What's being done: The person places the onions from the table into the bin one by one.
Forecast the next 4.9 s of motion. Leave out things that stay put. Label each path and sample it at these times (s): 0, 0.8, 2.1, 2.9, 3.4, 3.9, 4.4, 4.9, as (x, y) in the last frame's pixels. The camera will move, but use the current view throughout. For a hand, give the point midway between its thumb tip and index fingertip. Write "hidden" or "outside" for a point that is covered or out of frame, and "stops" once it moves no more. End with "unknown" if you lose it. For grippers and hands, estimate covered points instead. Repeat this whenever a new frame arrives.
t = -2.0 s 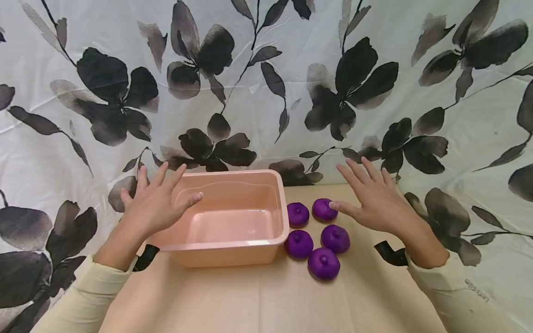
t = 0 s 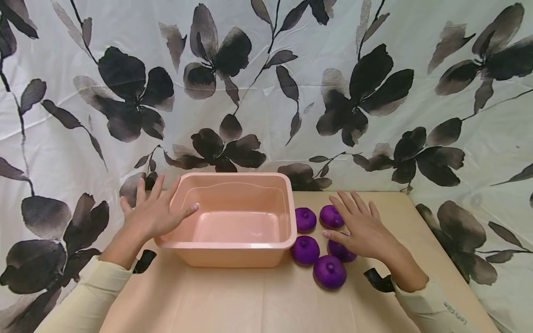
purple onion: (341, 250) (341, 250) (341, 250) (343, 242) (345, 239) (341, 233) (332, 224) (319, 212)
left hand: (193, 188) (179, 193) (177, 212) stops
right hand: (334, 215) (343, 230) (347, 237) (348, 245) (348, 242) (345, 236) (336, 226) (324, 213)

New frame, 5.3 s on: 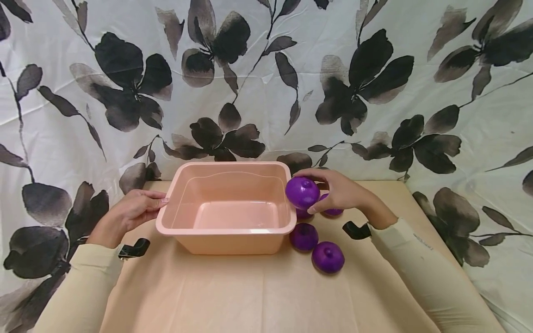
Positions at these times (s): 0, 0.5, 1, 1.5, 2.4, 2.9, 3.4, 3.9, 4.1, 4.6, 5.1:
purple onion: (302, 192) (284, 186) (269, 182) (248, 180) (221, 181) (214, 184) (206, 188) (202, 195) stops
right hand: (307, 194) (289, 188) (273, 185) (254, 182) (227, 183) (218, 186) (212, 190) (210, 198) stops

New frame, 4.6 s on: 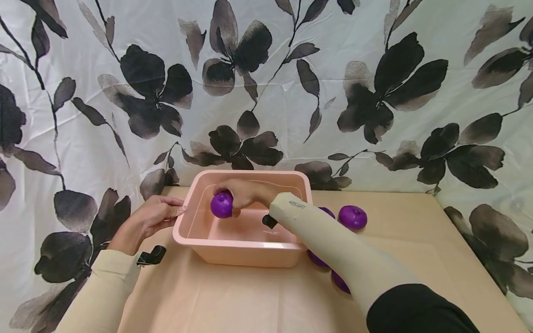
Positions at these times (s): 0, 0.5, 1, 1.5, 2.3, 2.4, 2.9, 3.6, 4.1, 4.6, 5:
purple onion: (222, 205) (223, 207) (222, 210) (222, 216) (227, 218) stops
purple onion: (341, 282) (341, 282) (341, 282) (341, 282) (341, 282) (341, 282) (341, 282) (341, 282) (346, 287) (351, 285) (355, 282)
right hand: (230, 208) (231, 209) (231, 213) (228, 216) (277, 187) (293, 190) (355, 226) (350, 277) (353, 281) (357, 276) (359, 271)

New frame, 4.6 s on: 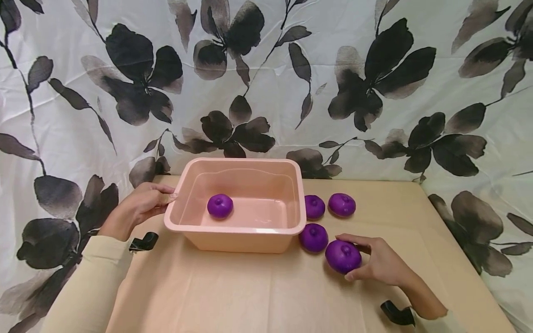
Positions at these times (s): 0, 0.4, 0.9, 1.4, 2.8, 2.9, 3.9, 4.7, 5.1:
purple onion: (342, 256) (345, 251) (340, 242) (335, 232) (276, 214) (271, 211) (238, 197) (212, 203) (205, 210)
right hand: (346, 258) (349, 252) (343, 243) (337, 234) (283, 216) (278, 214) (242, 201) (217, 207) (210, 215)

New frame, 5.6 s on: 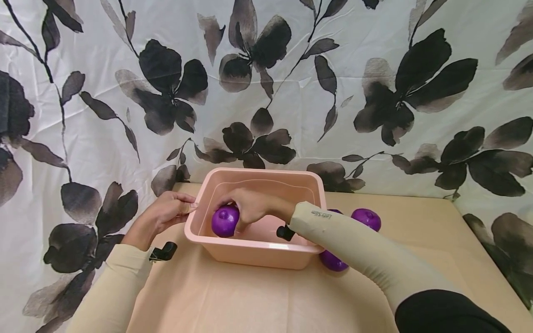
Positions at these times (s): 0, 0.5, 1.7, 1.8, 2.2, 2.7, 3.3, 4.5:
purple onion: (226, 221) (227, 223) (235, 231) stops
purple onion: (366, 219) (366, 219) (366, 219) (366, 219) (366, 219) (366, 219) (366, 219) (376, 208)
right hand: (230, 225) (233, 227) (232, 217) (235, 208) (272, 191) (331, 183) (366, 201) (376, 207)

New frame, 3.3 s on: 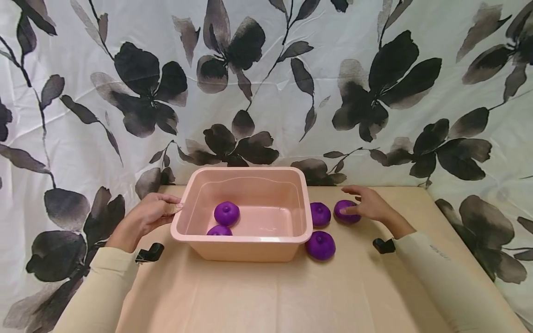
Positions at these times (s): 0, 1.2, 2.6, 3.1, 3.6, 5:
purple onion: (346, 212) (352, 206) (332, 189) (312, 183) (293, 182) (253, 181)
right hand: (347, 199) (357, 205) (336, 190) (316, 184) (298, 183) (260, 181)

